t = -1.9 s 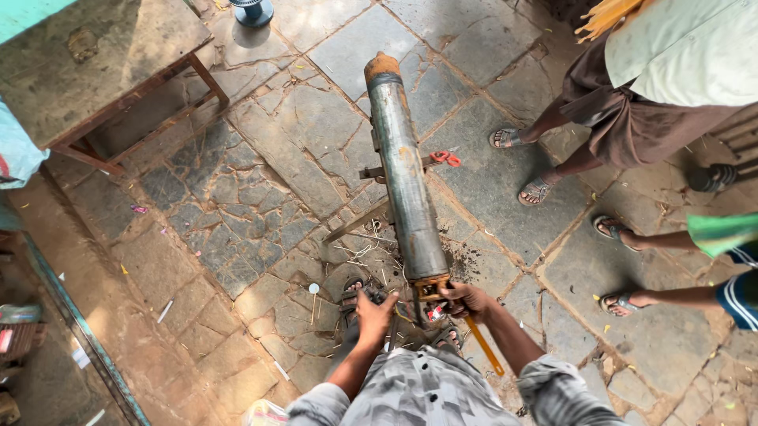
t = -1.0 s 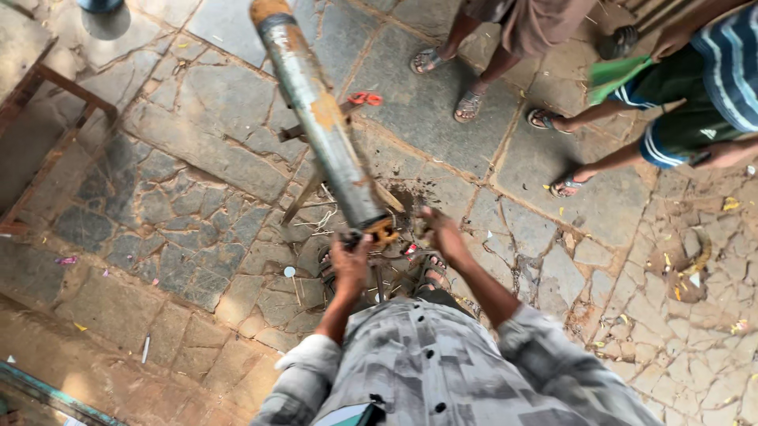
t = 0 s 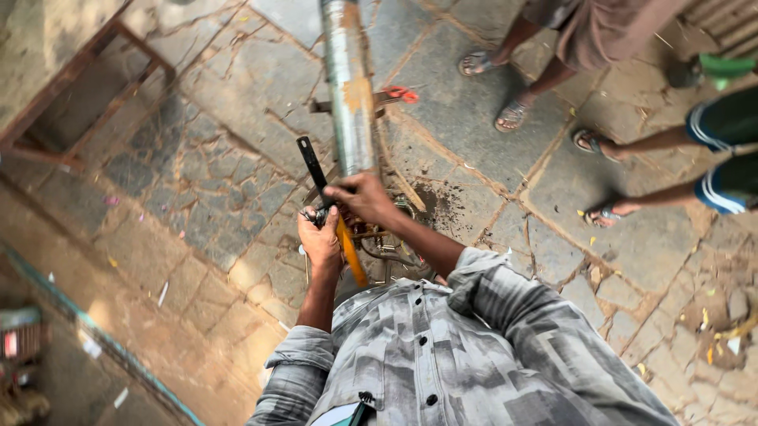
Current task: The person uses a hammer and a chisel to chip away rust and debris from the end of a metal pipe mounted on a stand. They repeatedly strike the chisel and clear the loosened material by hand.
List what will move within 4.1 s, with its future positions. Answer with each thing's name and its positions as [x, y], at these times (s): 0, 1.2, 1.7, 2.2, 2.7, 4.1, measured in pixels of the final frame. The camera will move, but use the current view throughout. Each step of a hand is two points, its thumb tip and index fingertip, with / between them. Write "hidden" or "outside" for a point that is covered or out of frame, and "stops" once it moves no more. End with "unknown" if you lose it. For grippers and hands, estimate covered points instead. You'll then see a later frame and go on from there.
rusty metal pipe (pump cylinder): [352, 101] [341, 89] [343, 89] [345, 88] [341, 86] [333, 96]
small dark metal tool: [316, 217] [324, 237] [326, 237] [329, 237] [331, 239] hidden
left hand: [333, 207]/[317, 210] [340, 233]/[323, 230] [341, 233]/[326, 233] [344, 232]/[330, 235] [345, 232]/[332, 236] [357, 249]/[344, 237]
right hand: [334, 191]/[335, 191] [353, 200]/[352, 192] [354, 200]/[346, 196] [357, 195]/[351, 191] [360, 201]/[346, 189] [372, 207]/[372, 203]

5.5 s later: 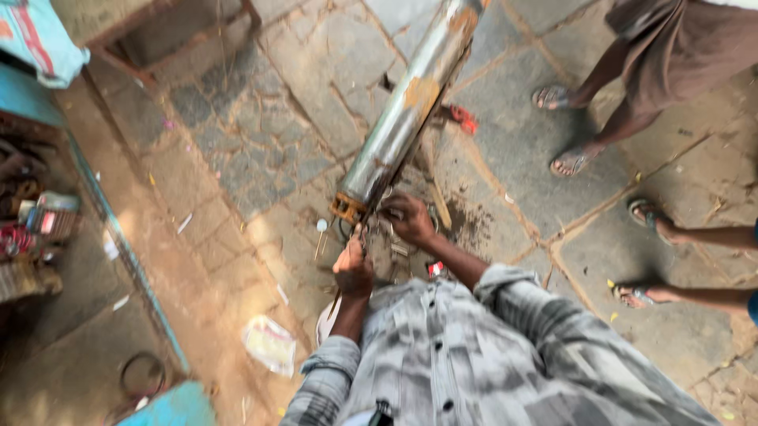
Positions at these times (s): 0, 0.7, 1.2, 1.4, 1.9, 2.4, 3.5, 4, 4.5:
rusty metal pipe (pump cylinder): [412, 101] [412, 101] [415, 97] [411, 95] [414, 107] [382, 95] [401, 103] [405, 104] [407, 108]
orange and black hacksaw blade: [366, 227] [293, 237] [297, 211] [286, 200] [289, 214] [342, 209] [348, 222] stops
small dark metal tool: hidden [284, 261] [271, 239] [257, 224] [265, 228] [322, 218] hidden hidden [341, 244]
left hand: [361, 236]/[357, 221] [301, 244]/[290, 241] [296, 228]/[280, 231] [279, 217]/[260, 225] [289, 224]/[274, 224] [334, 219]/[324, 219] [344, 226]/[336, 233] [350, 234]/[341, 232] [349, 238]/[342, 234]
right hand: [382, 211]/[381, 206] [418, 207]/[414, 207] [373, 224]/[356, 212] [375, 232]/[366, 223] [376, 248]/[395, 247] [376, 213]/[375, 196] [375, 196]/[374, 185] [400, 196]/[393, 188] [371, 215]/[370, 208]

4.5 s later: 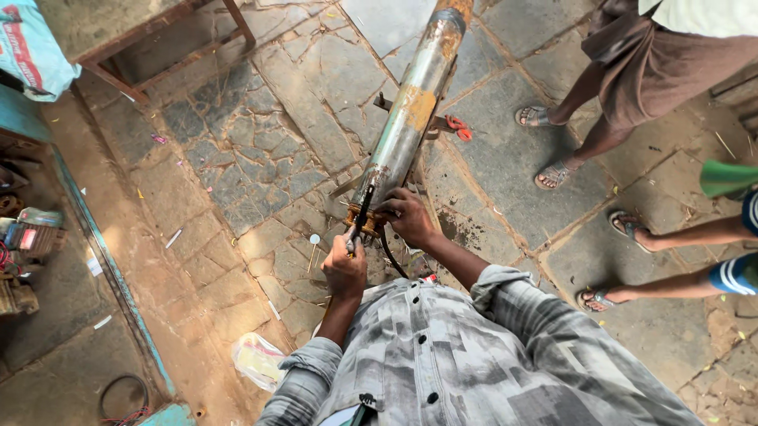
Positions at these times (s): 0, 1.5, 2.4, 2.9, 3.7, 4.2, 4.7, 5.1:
rusty metal pipe (pump cylinder): [411, 112] [397, 104] [388, 100] [392, 99] stops
orange and black hacksaw blade: [359, 225] [286, 231] [317, 205] [351, 219] [320, 287] [318, 276] [323, 245] [356, 210]
small dark metal tool: [349, 244] [264, 256] [289, 217] [341, 226] hidden hidden hidden [339, 203]
left hand: [357, 238]/[350, 234] [283, 246]/[274, 251] [305, 213]/[289, 221] [352, 227]/[342, 227] [367, 248]/[363, 233] [371, 232]/[372, 234] [354, 227]/[358, 218] [357, 218]/[345, 215]
right hand: [378, 216]/[377, 209] [387, 222]/[379, 220] [365, 229]/[388, 229] [379, 210]/[383, 203] [398, 221]/[400, 207] [412, 225]/[405, 213] [415, 227]/[411, 223] [449, 231]/[464, 221]

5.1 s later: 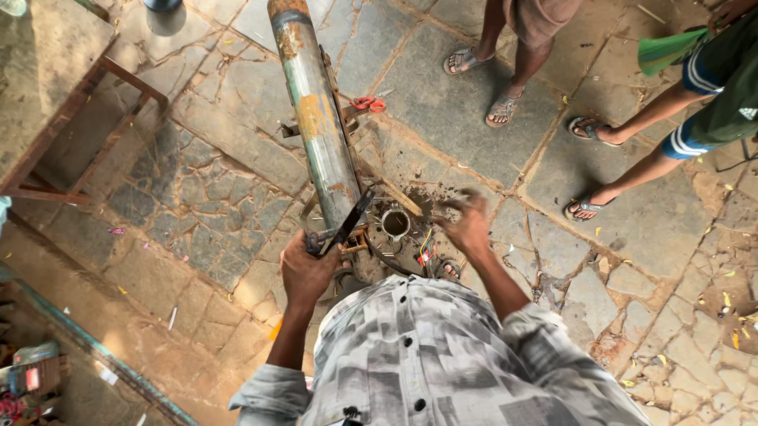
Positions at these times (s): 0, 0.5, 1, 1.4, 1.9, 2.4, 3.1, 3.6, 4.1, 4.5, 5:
rusty metal pipe (pump cylinder): [316, 121] [316, 121] [329, 94] [328, 109] [303, 101] [290, 108] [305, 98] [297, 96] [284, 112] [284, 129] [280, 128]
orange and black hacksaw blade: [338, 237] [480, 244] [518, 271] [450, 252] stops
small dark metal tool: [316, 243] [320, 229] [336, 230] [372, 232] [345, 222] [340, 254] [355, 170] [357, 164] [378, 137] [381, 141] [382, 131]
left hand: [339, 248]/[327, 250] [332, 232]/[326, 227] [349, 233]/[350, 228] [360, 219]/[376, 226] [360, 223]/[365, 224] [355, 258]/[358, 269] [364, 163]/[364, 158] [363, 156]/[359, 154] [381, 136]/[374, 136] [385, 135]/[374, 139] [387, 128]/[378, 134]
right hand: [435, 212]/[445, 195] [536, 231]/[531, 227] [533, 271]/[535, 270] [514, 246]/[495, 243] [514, 259]/[513, 251] [360, 265]/[351, 252] [423, 234]/[420, 229] [459, 198]/[454, 202] [405, 184]/[410, 180] [405, 178]/[409, 173] [404, 187]/[411, 188]

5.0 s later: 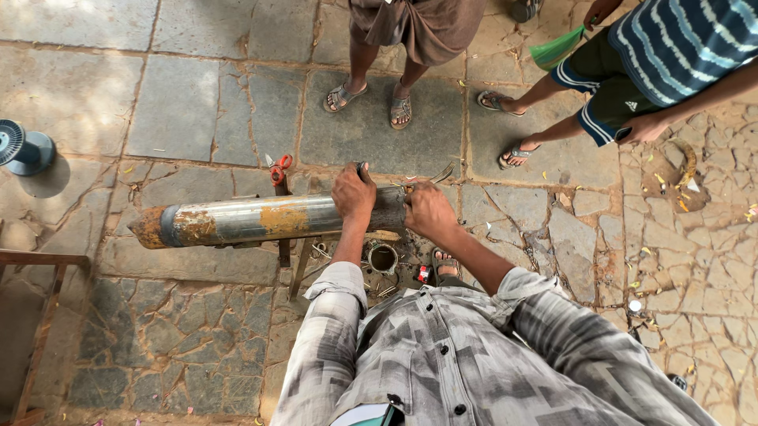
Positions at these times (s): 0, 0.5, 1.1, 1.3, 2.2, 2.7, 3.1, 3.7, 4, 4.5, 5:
rusty metal pipe (pump cylinder): [282, 218] [280, 210] [279, 211] [277, 211] [284, 200] [291, 190] [300, 194] [299, 197] [294, 200] [283, 216] [286, 214]
small dark metal tool: [361, 170] [361, 173] [356, 172] [354, 174] hidden hidden hidden [347, 207] [358, 190] [362, 187] [359, 178]
left hand: [365, 166]/[358, 175] [362, 165]/[356, 173] [356, 164]/[348, 173] [357, 166]/[350, 173] [405, 241]/[413, 232] [405, 248]/[415, 242] [384, 272]/[395, 266] [353, 202]/[349, 200] [360, 184]/[354, 188] [361, 179]/[356, 183] [359, 175]/[354, 178]
right hand: [407, 208]/[413, 206] [412, 235]/[408, 223] [409, 255]/[404, 248] [430, 226]/[428, 229] [411, 262]/[419, 195] [424, 227]/[433, 209] [433, 206]/[437, 204] [421, 230]/[419, 222] [418, 231]/[416, 226] [402, 252]/[414, 220] [409, 263]/[415, 227]

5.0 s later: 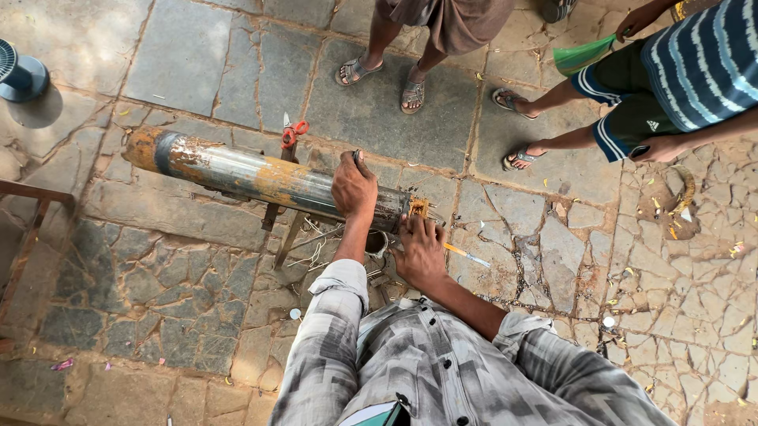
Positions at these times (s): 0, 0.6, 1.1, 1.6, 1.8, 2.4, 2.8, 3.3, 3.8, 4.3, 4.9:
rusty metal pipe (pump cylinder): [281, 183] [283, 178] [286, 175] [295, 176] [294, 176] [292, 179] [287, 177] [289, 173] [287, 172] [275, 167] [275, 167]
small dark metal tool: [358, 160] [356, 163] [360, 168] [359, 174] [360, 176] [360, 172] [359, 169] [359, 166] [357, 165] [372, 256] hidden
left hand: [358, 157]/[352, 159] [360, 159]/[353, 161] [360, 162]/[354, 165] [361, 169]/[356, 173] [359, 169]/[354, 173] [361, 168]/[354, 171] [359, 163]/[354, 168] [360, 163]/[355, 167] [361, 159]/[354, 161] [363, 252]/[369, 250] [381, 224]/[392, 219]
right hand: [392, 251]/[404, 217] [406, 245]/[401, 204] [408, 252]/[407, 210] [415, 239]/[407, 214] [420, 230]/[409, 213] [412, 240]/[408, 209] [402, 260]/[402, 218] [396, 274]/[392, 237] [394, 280]/[387, 248] [426, 212]/[420, 213] [437, 228]/[435, 227]

